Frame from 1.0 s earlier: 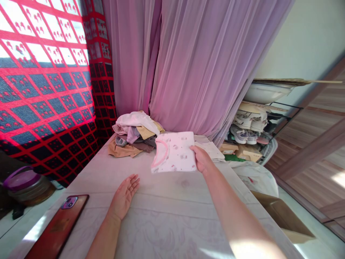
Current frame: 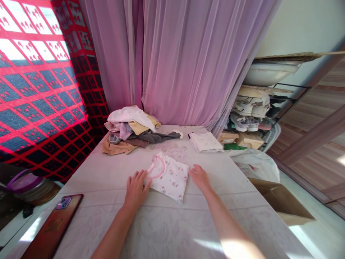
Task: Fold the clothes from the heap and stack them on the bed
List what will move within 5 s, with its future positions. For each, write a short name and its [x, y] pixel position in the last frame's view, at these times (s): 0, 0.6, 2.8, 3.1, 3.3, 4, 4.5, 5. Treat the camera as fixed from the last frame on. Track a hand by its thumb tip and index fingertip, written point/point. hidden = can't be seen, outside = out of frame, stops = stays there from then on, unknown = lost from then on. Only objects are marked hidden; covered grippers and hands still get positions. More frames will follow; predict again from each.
patterned shirt with pink collar: [169, 177] [165, 175] [205, 139] [205, 140] [205, 140] [202, 140] [205, 141] [205, 141]
left hand: [149, 180]/[148, 172] [139, 177]/[136, 169] [139, 180]/[135, 172] [140, 179]/[136, 172] [140, 179]/[135, 172] [140, 180]/[137, 172] [140, 180]/[140, 173] [141, 181]/[143, 176]
right hand: [187, 171]/[188, 167] [176, 175]/[176, 173] [207, 139]/[209, 135] [207, 142]/[209, 138] [206, 145]/[209, 141] [204, 141]/[210, 136] [197, 147]/[198, 142] [182, 168]/[179, 164]

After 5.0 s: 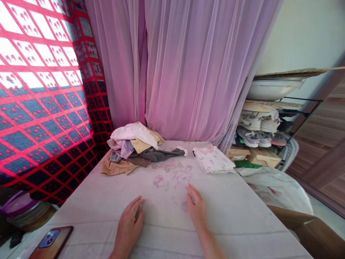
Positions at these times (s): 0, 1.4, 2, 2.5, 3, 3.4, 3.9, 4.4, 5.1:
white sleeveless top: [134, 133] [165, 178] [164, 199] [175, 202] [160, 198] [125, 148] [165, 209] [170, 213] [171, 213]
left hand: [141, 209]/[144, 201] [177, 193]/[168, 203] [151, 170]/[152, 162] [161, 203]/[163, 205] [120, 186]/[124, 183] [98, 136]/[90, 134] [212, 243]/[205, 224] [119, 212]/[115, 209] [146, 172]/[148, 170]
right hand: [188, 193]/[185, 188] [195, 187]/[192, 184] [194, 187]/[191, 184] [189, 190]/[192, 176] [182, 164]/[179, 165] [173, 116]/[168, 116] [211, 184]/[205, 175] [206, 200]/[202, 191] [200, 184]/[200, 183]

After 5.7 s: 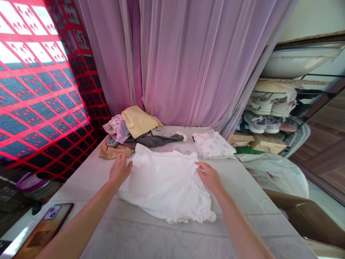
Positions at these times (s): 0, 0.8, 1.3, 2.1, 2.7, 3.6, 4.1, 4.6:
white sleeveless top: [164, 183] [165, 180] [164, 185] [164, 194] [163, 196] [162, 195] stops
left hand: [130, 161]/[129, 157] [124, 196]/[124, 179] [120, 199]/[116, 184] [104, 227]/[109, 216] [108, 227]/[107, 227] [107, 213]/[113, 211] [148, 180]/[146, 170] [153, 166]/[152, 161]
right hand: [197, 169]/[194, 164] [207, 209]/[200, 203] [211, 213]/[201, 204] [227, 222]/[216, 207] [229, 222]/[220, 213] [231, 223]/[224, 214] [175, 187]/[169, 181] [168, 170]/[166, 163]

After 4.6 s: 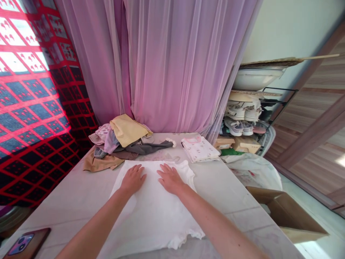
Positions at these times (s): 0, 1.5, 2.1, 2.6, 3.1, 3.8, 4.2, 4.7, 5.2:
left hand: [143, 175]/[143, 170] [138, 217]/[138, 200] [139, 256]/[141, 252] [137, 256]/[139, 258] [137, 251]/[136, 256] [134, 256]/[135, 257] [105, 256]/[113, 251] outside [94, 243]/[99, 241]
right hand: [159, 178]/[157, 171] [178, 228]/[174, 216] [170, 247]/[167, 251] [168, 252]/[165, 257] [171, 241]/[166, 243] [197, 233]/[190, 229] [196, 227]/[194, 224] [204, 230]/[200, 224] [204, 220]/[202, 217]

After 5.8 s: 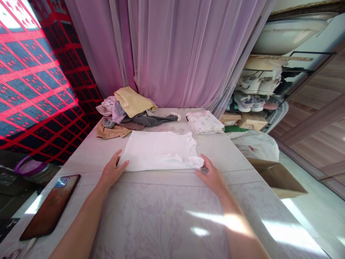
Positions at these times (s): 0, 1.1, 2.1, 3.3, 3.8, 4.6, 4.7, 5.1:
left hand: [128, 161]/[123, 152] [123, 161]/[125, 154] [142, 176]/[142, 165] [130, 177]/[133, 170] [126, 175]/[130, 169] [124, 173]/[127, 169] [124, 170]/[126, 170] [130, 158]/[131, 157]
right hand: [198, 169]/[199, 156] [204, 164]/[205, 156] [187, 170]/[183, 167] [125, 159]/[127, 160] [130, 162]/[126, 160] [168, 179]/[164, 170] [170, 178]/[166, 169] [182, 171]/[177, 168]

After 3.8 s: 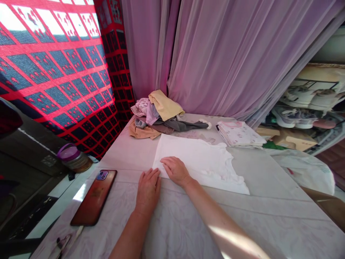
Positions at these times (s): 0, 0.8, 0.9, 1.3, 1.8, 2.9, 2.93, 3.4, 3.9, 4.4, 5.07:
left hand: [159, 178]/[162, 172] [158, 175]/[159, 171] [159, 173]/[158, 172] [163, 161]/[162, 159] [159, 159]/[158, 158] [178, 179]/[177, 166] [178, 179]/[177, 166] [176, 177]/[175, 166] [174, 176]/[172, 166] [172, 176]/[172, 167] [154, 175]/[156, 175]
right hand: [163, 165]/[158, 162] [204, 191]/[198, 180] [205, 190]/[200, 179] [222, 185]/[215, 180] [246, 188]/[243, 180] [228, 188]/[222, 182] [226, 188]/[219, 181] [227, 196]/[226, 183] [228, 196]/[227, 183] [228, 197]/[227, 185] [244, 188]/[235, 184]

